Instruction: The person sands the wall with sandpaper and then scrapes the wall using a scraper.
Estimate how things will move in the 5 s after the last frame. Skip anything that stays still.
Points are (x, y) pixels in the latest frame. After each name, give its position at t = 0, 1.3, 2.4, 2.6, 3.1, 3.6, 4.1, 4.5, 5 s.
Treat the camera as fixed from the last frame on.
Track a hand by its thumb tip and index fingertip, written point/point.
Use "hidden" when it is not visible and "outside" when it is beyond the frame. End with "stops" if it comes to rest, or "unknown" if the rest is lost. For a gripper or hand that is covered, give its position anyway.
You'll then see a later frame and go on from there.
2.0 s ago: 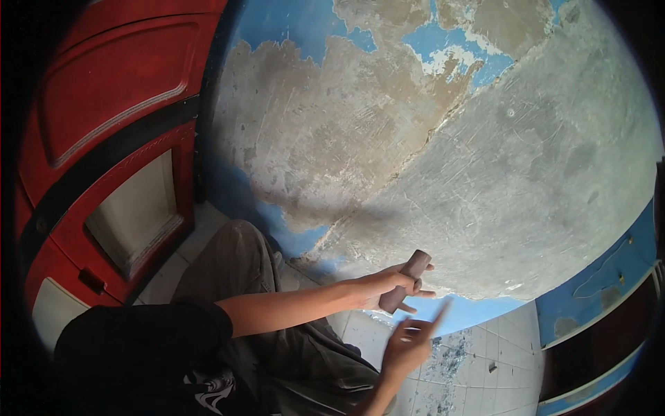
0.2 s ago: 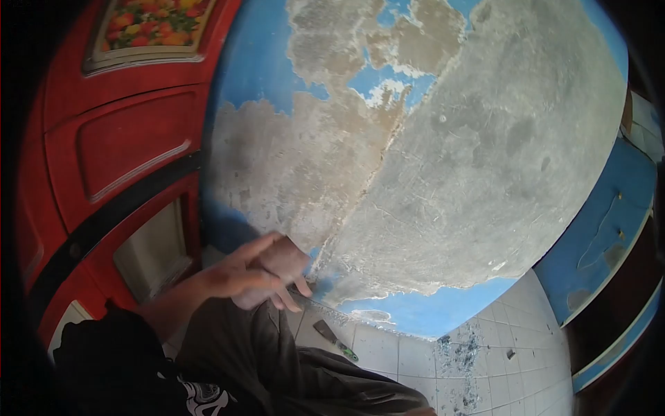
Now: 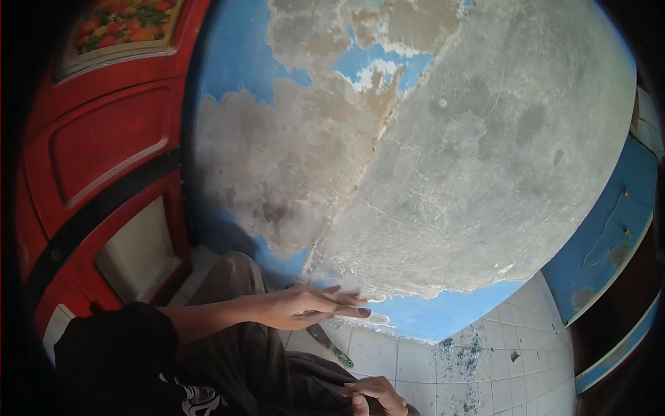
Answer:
folded brown sandpaper: (338, 298) (435, 282) (390, 278) (426, 289) (400, 278) (438, 288) (400, 297) (407, 280) (397, 274)
left hand: (331, 315)/(366, 307) (417, 306)/(442, 289) (378, 299)/(401, 282) (410, 313)/(432, 293) (391, 295)/(413, 283) (428, 300)/(447, 294) (390, 307)/(405, 308) (403, 290)/(418, 288) (385, 294)/(409, 282)
right hand: (358, 392)/(357, 388) (335, 358)/(343, 352) (338, 352)/(345, 348) (335, 351)/(343, 346) (338, 352)/(346, 346) (339, 354)/(346, 349) (333, 351)/(342, 346) (331, 347)/(340, 342) (327, 348)/(336, 343)

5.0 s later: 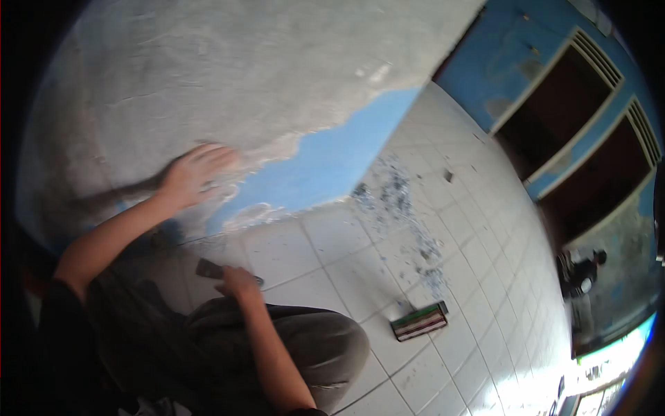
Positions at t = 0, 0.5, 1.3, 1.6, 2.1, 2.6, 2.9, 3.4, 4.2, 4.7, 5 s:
folded brown sandpaper: (215, 154) (227, 152) (196, 181) (268, 159) (184, 198) (264, 163) (219, 224) (201, 237) (210, 241) (216, 250) (219, 251)
left hand: (217, 190)/(235, 155) (229, 188)/(239, 153) (200, 218)/(209, 178) (267, 203)/(281, 161) (184, 219)/(196, 196) (255, 178)/(272, 163) (210, 228)/(219, 215) (194, 239)/(205, 228) (200, 247)/(208, 230) (207, 257)/(215, 241) (209, 261)/(217, 244)
right hand: (216, 289)/(225, 274) (222, 290)/(230, 275) (221, 290)/(229, 273) (219, 292)/(226, 275) (223, 292)/(232, 277) (226, 292)/(234, 278) (228, 276)/(236, 265) (216, 256)/(221, 260) (219, 252)/(224, 246) (229, 241)/(239, 225) (234, 241)/(238, 240)

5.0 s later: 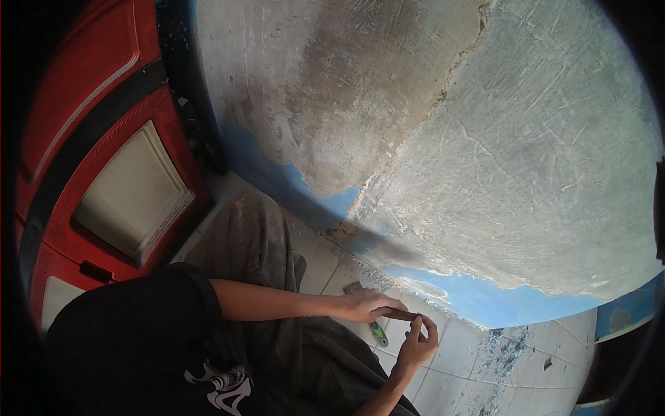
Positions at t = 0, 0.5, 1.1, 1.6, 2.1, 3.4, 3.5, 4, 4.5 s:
folded brown sandpaper: (400, 314) (405, 314) (407, 313) (412, 311) (414, 312) (413, 311) (413, 312) (412, 310) (404, 318)

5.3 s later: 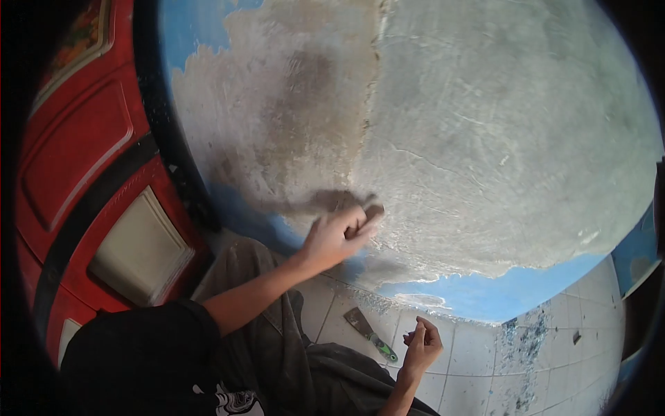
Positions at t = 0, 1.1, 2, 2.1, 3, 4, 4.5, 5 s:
folded brown sandpaper: (370, 216) (378, 257) (380, 246) (376, 253) (401, 300) (396, 316) (400, 321) (405, 310)
left hand: (370, 230)/(354, 231) (382, 263)/(372, 262) (384, 243)/(375, 248) (381, 254)/(369, 256) (396, 299)/(393, 303) (395, 309)/(399, 305) (395, 319)/(408, 311) (405, 322)/(409, 311)
right hand: (422, 324)/(420, 319) (412, 327)/(410, 323) (406, 326)/(405, 321) (404, 328)/(402, 324) (416, 324)/(416, 321) (401, 325)/(408, 320) (402, 327)/(409, 323) (404, 326)/(411, 325)

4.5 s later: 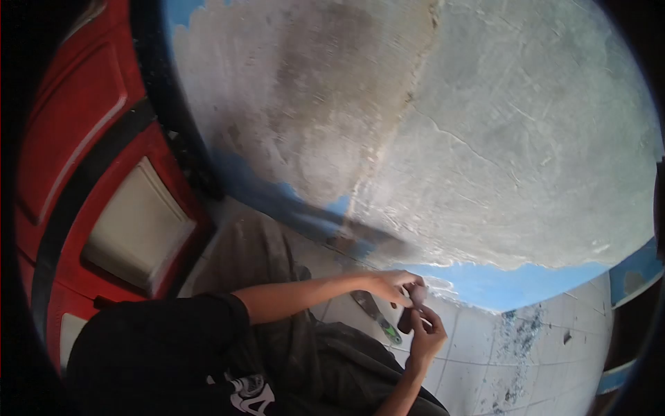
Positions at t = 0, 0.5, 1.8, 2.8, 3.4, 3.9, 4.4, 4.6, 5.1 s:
left hand: (408, 304)/(421, 295) (418, 308)/(423, 296) (422, 308)/(422, 307) (415, 297)/(419, 295) (414, 295)/(417, 295) (417, 298)/(422, 292) (418, 298)/(422, 291) (418, 298)/(423, 291) (419, 306)/(422, 296)

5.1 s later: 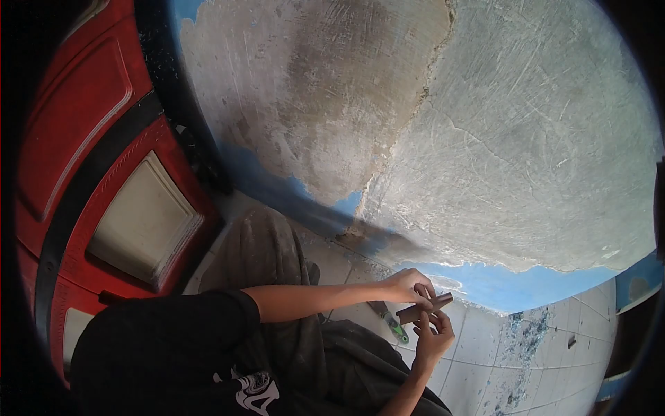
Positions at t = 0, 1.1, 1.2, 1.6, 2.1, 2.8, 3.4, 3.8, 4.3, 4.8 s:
right hand: (424, 314)/(432, 310) (428, 312)/(432, 311) (435, 311)/(436, 310) (443, 315)/(444, 314) (443, 317)/(443, 317) (446, 318)/(446, 317) (442, 313)/(444, 309) (436, 311)/(441, 308) stops

